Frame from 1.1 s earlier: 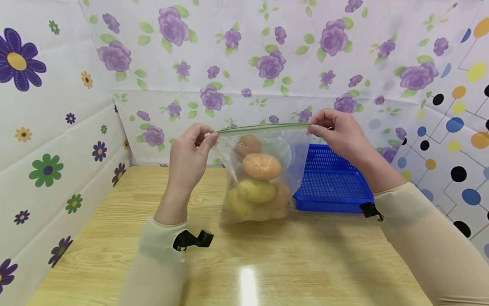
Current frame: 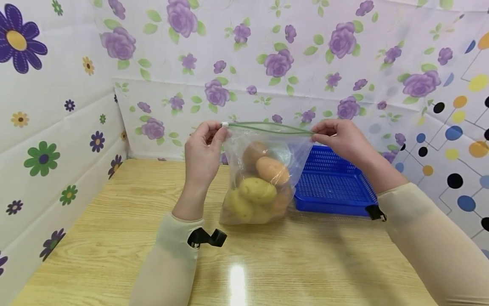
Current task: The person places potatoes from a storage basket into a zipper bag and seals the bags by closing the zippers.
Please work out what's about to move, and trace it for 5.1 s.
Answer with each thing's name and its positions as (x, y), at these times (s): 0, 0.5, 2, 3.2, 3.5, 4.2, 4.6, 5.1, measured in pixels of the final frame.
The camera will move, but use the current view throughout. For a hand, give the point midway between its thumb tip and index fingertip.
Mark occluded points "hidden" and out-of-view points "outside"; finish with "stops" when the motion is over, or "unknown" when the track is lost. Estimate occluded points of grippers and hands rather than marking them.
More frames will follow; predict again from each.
right hand: (307, 137) (281, 122) (231, 130) (242, 130) (245, 131) (256, 132) (263, 134) (271, 135)

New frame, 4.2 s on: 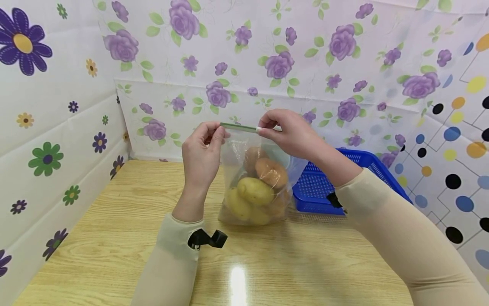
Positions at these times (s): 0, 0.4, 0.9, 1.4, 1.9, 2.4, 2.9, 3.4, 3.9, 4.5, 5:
clear zipper bag of potatoes: (259, 177) (259, 177) (259, 177) (258, 176) (258, 175) (257, 175) (257, 174) (256, 167) (249, 145) (249, 164) (249, 203)
left hand: (222, 129) (221, 129) (220, 129) (218, 128) (215, 127) (213, 127) (212, 128) (210, 120) (206, 105) (200, 133) (200, 132)
right hand: (257, 133) (264, 134) (272, 136) (281, 136) (294, 136) (307, 137) (314, 137) (308, 130) (296, 116) (300, 144) (303, 143)

